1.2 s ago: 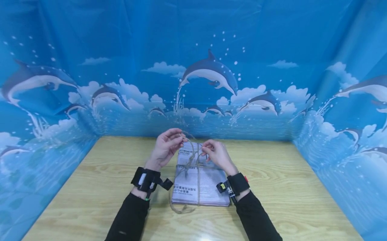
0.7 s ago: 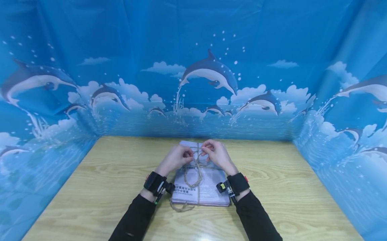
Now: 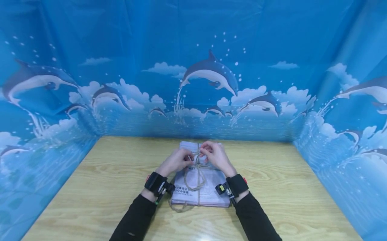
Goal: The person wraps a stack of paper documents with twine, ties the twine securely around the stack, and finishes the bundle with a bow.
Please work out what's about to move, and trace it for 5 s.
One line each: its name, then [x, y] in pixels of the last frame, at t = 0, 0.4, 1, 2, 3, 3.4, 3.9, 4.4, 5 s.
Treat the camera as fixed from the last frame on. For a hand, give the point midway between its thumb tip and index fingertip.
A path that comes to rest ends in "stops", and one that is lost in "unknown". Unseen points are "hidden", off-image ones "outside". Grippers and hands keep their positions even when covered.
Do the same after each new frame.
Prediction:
right hand: [199, 150] [198, 161] [207, 163] [214, 162] [208, 164] [210, 168] [208, 164] [200, 174] [199, 165]

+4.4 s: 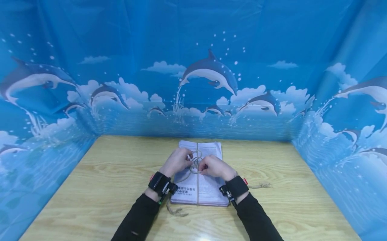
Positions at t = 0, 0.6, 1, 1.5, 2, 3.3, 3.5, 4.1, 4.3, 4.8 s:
left hand: [192, 162] [193, 162] [193, 162] [194, 163] [195, 165] [194, 168] stops
right hand: [199, 174] [198, 164] [199, 163] [198, 161] [199, 161] [203, 161] [201, 164] [203, 161] [202, 164] [201, 165]

